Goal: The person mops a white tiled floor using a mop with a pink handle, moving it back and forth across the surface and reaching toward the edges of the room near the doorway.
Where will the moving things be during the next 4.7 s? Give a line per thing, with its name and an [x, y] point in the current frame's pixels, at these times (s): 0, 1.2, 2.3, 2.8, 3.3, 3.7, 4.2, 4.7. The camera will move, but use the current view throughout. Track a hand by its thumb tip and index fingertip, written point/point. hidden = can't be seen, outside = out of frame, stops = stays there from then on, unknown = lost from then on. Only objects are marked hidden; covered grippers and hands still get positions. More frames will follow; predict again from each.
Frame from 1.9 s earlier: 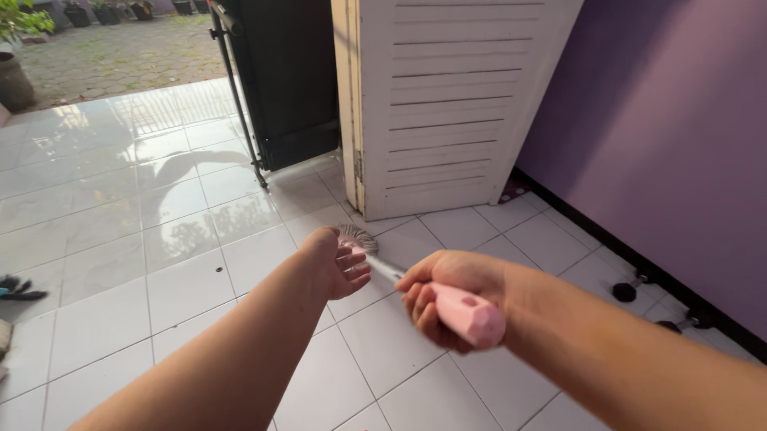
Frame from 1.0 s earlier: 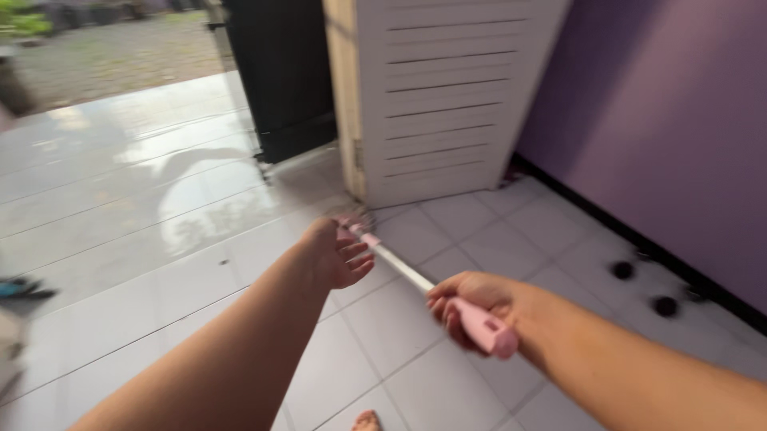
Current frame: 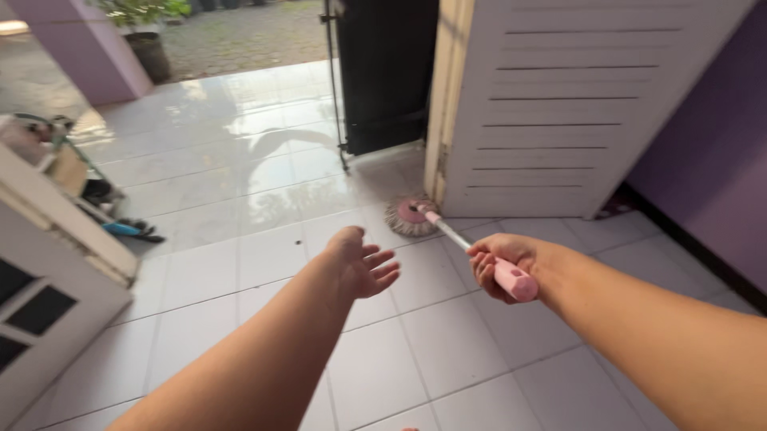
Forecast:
mop with pink handle: [454, 236] [434, 278] [419, 320] [400, 251] [393, 337] [366, 265] [373, 305] [383, 305]
left hand: [360, 233]/[379, 247] [376, 247]/[381, 259] [338, 248]/[364, 260] [300, 254]/[328, 262] [320, 248]/[349, 257] [274, 262]/[305, 270] [262, 260]/[297, 267] [290, 262]/[322, 268]
right hand: [466, 249]/[483, 249] [458, 319]/[467, 317] [443, 377]/[454, 374] [414, 276]/[426, 271] [426, 398]/[438, 392] [395, 301]/[400, 295] [404, 362]/[411, 360] [410, 347]/[418, 344]

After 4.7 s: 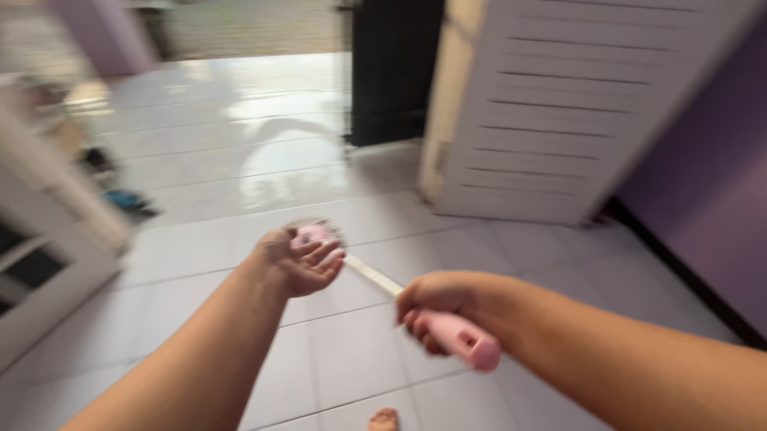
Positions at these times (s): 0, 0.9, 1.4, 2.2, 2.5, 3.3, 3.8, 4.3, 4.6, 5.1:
mop with pink handle: [378, 277] [311, 268] [325, 252] [330, 291] [260, 392] [400, 369] [598, 403] [579, 368] [488, 346] [398, 377]
left hand: [292, 233]/[321, 242] [186, 233]/[224, 236] [150, 281]/[195, 276] [163, 351]/[211, 341] [201, 348]/[240, 348] [433, 355]/[437, 371] [619, 400]/[612, 415] [578, 371]/[581, 375] [497, 348]/[501, 353] [438, 373]/[437, 379]
right hand: [400, 318]/[408, 315] [318, 299]/[321, 303] [349, 271]/[355, 274] [353, 312]/[362, 316] outside outside outside outside outside outside

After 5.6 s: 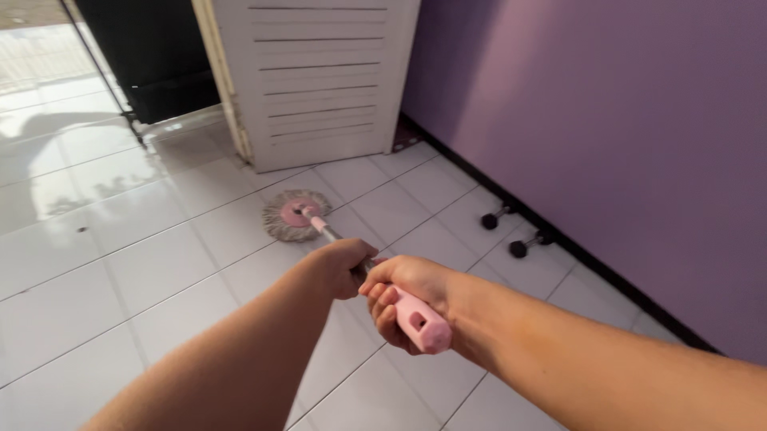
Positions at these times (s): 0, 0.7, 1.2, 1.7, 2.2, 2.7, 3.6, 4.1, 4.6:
mop with pink handle: [333, 237] [205, 271] [180, 299] [363, 234] [395, 221] [367, 185] [385, 154] [356, 199] [438, 189]
left hand: [372, 250]/[377, 261] [249, 284]/[251, 283] [248, 302]/[250, 315] [394, 260]/[391, 264] [414, 238]/[414, 241] [396, 202]/[395, 214] [400, 184]/[401, 189] [378, 209]/[377, 214] [449, 222]/[448, 223]
right hand: [364, 286]/[379, 284] [245, 337]/[256, 332] [246, 342]/[245, 322] [393, 291]/[403, 288] [441, 269]/[451, 265] [426, 208]/[434, 205] [420, 164]/[426, 163] [430, 209]/[439, 205] [486, 218]/[496, 218]

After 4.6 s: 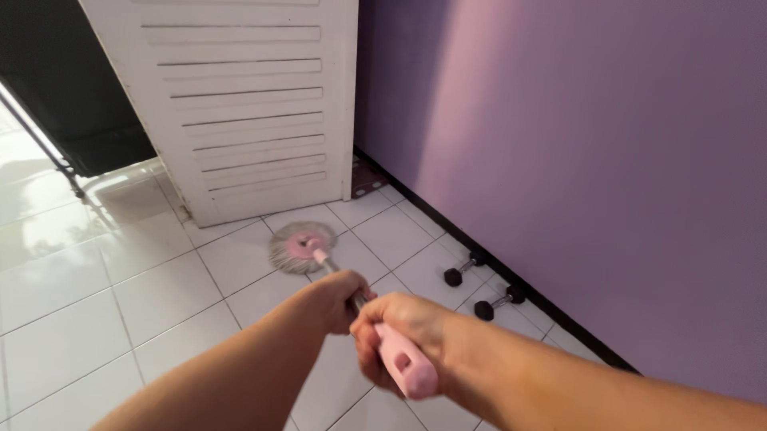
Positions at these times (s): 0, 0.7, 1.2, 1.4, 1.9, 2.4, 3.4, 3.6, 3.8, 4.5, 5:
mop with pink handle: [331, 268] [217, 288] [197, 348] [261, 335] [335, 316] outside outside outside outside outside outside
left hand: [367, 294]/[366, 295] [261, 299]/[259, 300] [263, 321]/[263, 336] [316, 337]/[309, 338] [365, 328]/[361, 329] [253, 406]/[254, 407] outside [442, 409]/[439, 412] [423, 424]/[418, 425] outside outside
right hand: [355, 325]/[365, 327] [233, 355]/[243, 349] [271, 376]/[287, 372] [334, 378]/[344, 379] [353, 414]/[375, 402] outside outside outside outside outside outside

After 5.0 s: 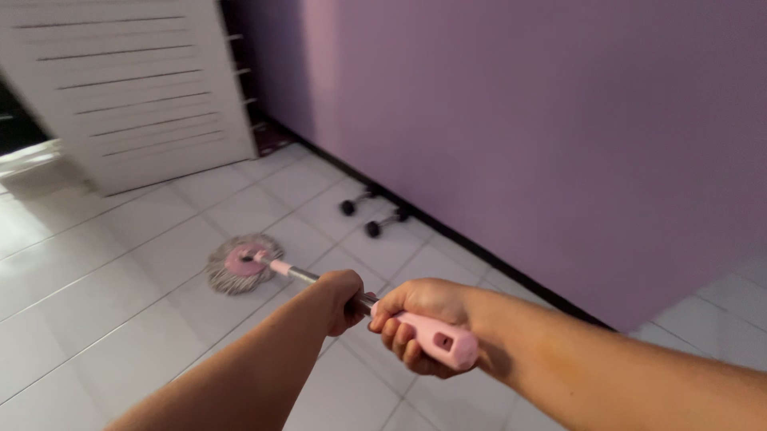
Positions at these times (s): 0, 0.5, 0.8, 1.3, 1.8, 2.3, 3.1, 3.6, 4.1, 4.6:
mop with pink handle: [306, 275] [328, 238] [354, 205] [344, 145] [343, 128] [381, 153] [447, 152] [388, 117] [380, 134] [450, 167]
left hand: [359, 294]/[365, 294] [358, 248]/[358, 259] [317, 194]/[327, 210] [288, 147]/[300, 160] [286, 148]/[298, 161] [323, 152]/[335, 164] [383, 156]/[399, 166] [340, 135]/[348, 145] [325, 142]/[336, 151] [393, 158]/[406, 167]
right hand: [374, 324]/[385, 324] [359, 284]/[372, 278] [362, 232]/[373, 227] [359, 162]/[371, 154] [354, 142]/[362, 136] [391, 172]/[401, 170] [455, 153]/[470, 151] [399, 117]/[407, 119] [394, 140]/[398, 150] [480, 165]/[481, 180]

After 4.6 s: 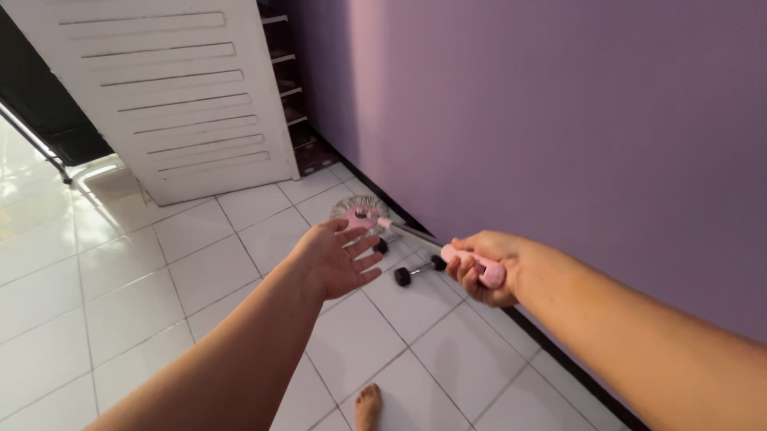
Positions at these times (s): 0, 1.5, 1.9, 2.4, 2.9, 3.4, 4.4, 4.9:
mop with pink handle: [417, 236] outside [207, 358] [279, 225] [270, 203] [230, 237] [203, 223] [167, 233]
left hand: [344, 223]/[367, 229] [79, 424]/[146, 399] [67, 398]/[129, 378] [146, 265]/[182, 261] [146, 254]/[181, 250] [154, 233]/[188, 230] [91, 261]/[131, 254] [48, 279]/[95, 269]
right hand: [456, 237]/[455, 256] outside [222, 383]/[236, 375] [299, 250]/[311, 236] [287, 230]/[292, 223] [246, 279]/[253, 275] [230, 232]/[237, 230] [185, 257]/[190, 255]

